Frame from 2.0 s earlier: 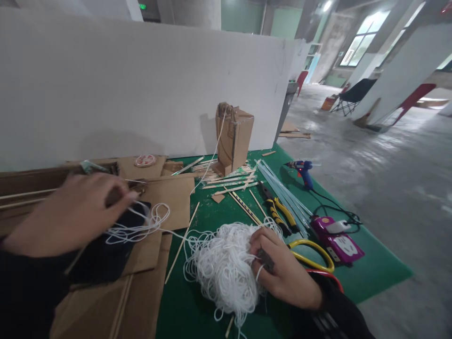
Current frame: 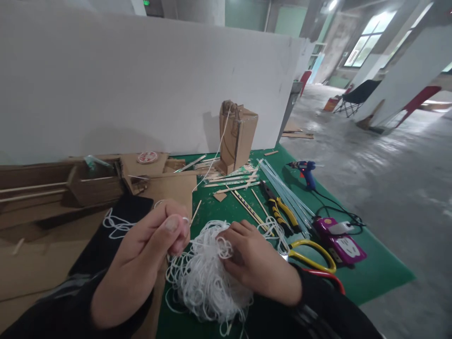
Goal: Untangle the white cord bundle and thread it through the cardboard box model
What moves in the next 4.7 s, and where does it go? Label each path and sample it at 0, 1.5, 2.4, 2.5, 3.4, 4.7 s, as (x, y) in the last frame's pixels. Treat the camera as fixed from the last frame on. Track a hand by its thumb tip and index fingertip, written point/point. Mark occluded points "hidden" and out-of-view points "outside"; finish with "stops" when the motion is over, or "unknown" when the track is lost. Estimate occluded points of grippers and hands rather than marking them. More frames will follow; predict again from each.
tangled white cord bundle: (208, 271) (218, 255) (217, 253) (217, 252) (217, 254) (214, 254)
left hand: (180, 215)/(179, 242) (211, 240)/(215, 238) (216, 240)/(217, 241) (217, 239)/(218, 241) (215, 237)/(217, 236) (215, 236)/(218, 236)
right hand: (226, 260)/(218, 250) (248, 239)/(240, 238) (230, 252)/(229, 247) (233, 250)/(230, 249) (242, 255)/(232, 268) (228, 249)/(225, 249)

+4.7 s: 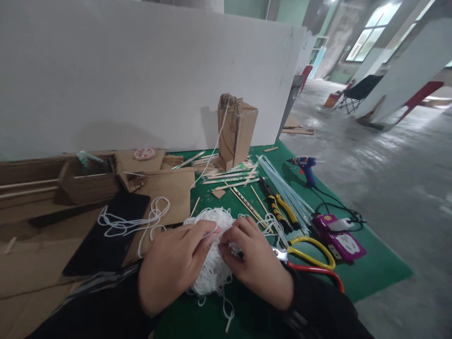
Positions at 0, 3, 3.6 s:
tangled white cord bundle: (211, 252) (234, 255) (226, 259)
right hand: (226, 247)/(223, 247) (260, 229)/(260, 235) (248, 237)/(244, 242)

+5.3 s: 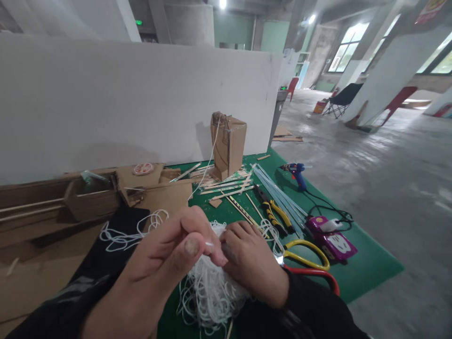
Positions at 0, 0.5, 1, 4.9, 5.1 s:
tangled white cord bundle: (212, 278) (212, 273) (211, 272) (214, 270) (220, 271)
right hand: (222, 250)/(223, 247) (222, 248)/(222, 248) (225, 240)/(224, 244) (229, 245)/(225, 231) (230, 244)/(226, 230)

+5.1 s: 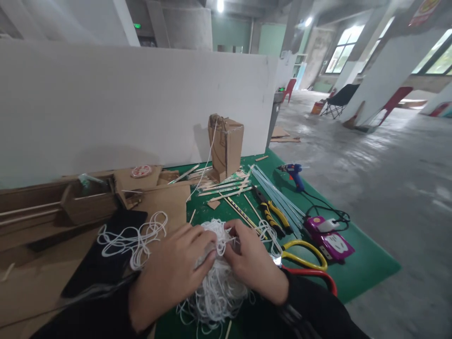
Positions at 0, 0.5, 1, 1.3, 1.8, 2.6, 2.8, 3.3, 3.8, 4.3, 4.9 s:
tangled white cord bundle: (217, 273) (222, 268) (226, 263) (226, 261) (221, 266) (210, 270) (210, 271) (211, 271) (206, 266) stops
left hand: (213, 251)/(214, 246) (212, 242)/(215, 236) (217, 255)/(204, 254) (212, 245)/(213, 247) (203, 237)/(207, 258) (205, 235)/(211, 252) (205, 238)/(213, 251) (203, 233)/(211, 246) (200, 229)/(206, 243) stops
right hand: (228, 245)/(224, 231) (233, 237)/(232, 228) (235, 233)/(238, 225) (236, 231)/(238, 223) (244, 234)/(243, 220) (222, 269)/(210, 272) (220, 266)/(209, 265) (219, 250)/(229, 240) (231, 243)/(221, 239) (219, 248)/(216, 247) (218, 242)/(219, 243)

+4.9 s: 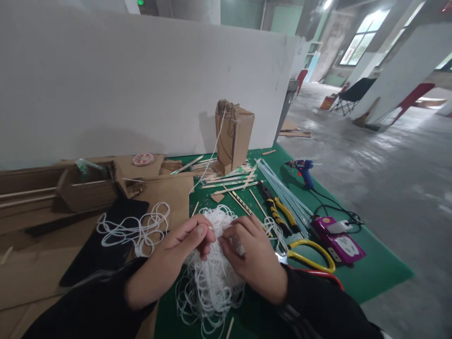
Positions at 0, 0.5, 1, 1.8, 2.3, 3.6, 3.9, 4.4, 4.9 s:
tangled white cord bundle: (213, 264) (213, 269) (220, 254) (219, 257) (220, 261) (223, 267) (221, 265) stops
left hand: (206, 226)/(212, 242) (212, 236)/(211, 257) (221, 248)/(202, 260) (219, 236)/(213, 247) (220, 238)/(215, 251) (224, 244)/(225, 249) (222, 245)/(221, 246) (222, 240)/(214, 252) (219, 242)/(216, 248)
right hand: (224, 239)/(224, 240) (221, 246)/(220, 232) (226, 246)/(226, 229) (228, 251)/(226, 233) (228, 240)/(233, 231) (234, 244)/(230, 227) (238, 252)/(234, 230) (226, 249)/(221, 243) (237, 240)/(234, 239)

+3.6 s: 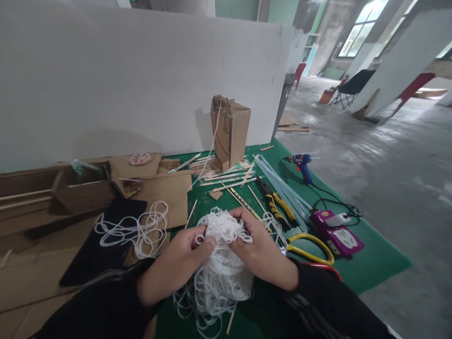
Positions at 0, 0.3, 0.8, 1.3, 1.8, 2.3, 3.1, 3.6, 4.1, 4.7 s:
left hand: (221, 240)/(222, 245) (219, 241)/(219, 243) (218, 236)/(211, 249) (215, 238)/(214, 244) (216, 234)/(220, 236) (215, 234)/(219, 233) (212, 235)/(212, 233) (212, 237)/(216, 236) (209, 243)/(214, 244) (208, 245)/(212, 250)
right hand: (232, 240)/(227, 224) (235, 248)/(230, 226) (223, 245)/(218, 239) (234, 236)/(231, 235) (230, 232)/(234, 238) (232, 233)/(232, 234) (228, 230)/(231, 237) (225, 233)/(223, 243) (227, 241)/(219, 233) (224, 242)/(219, 237)

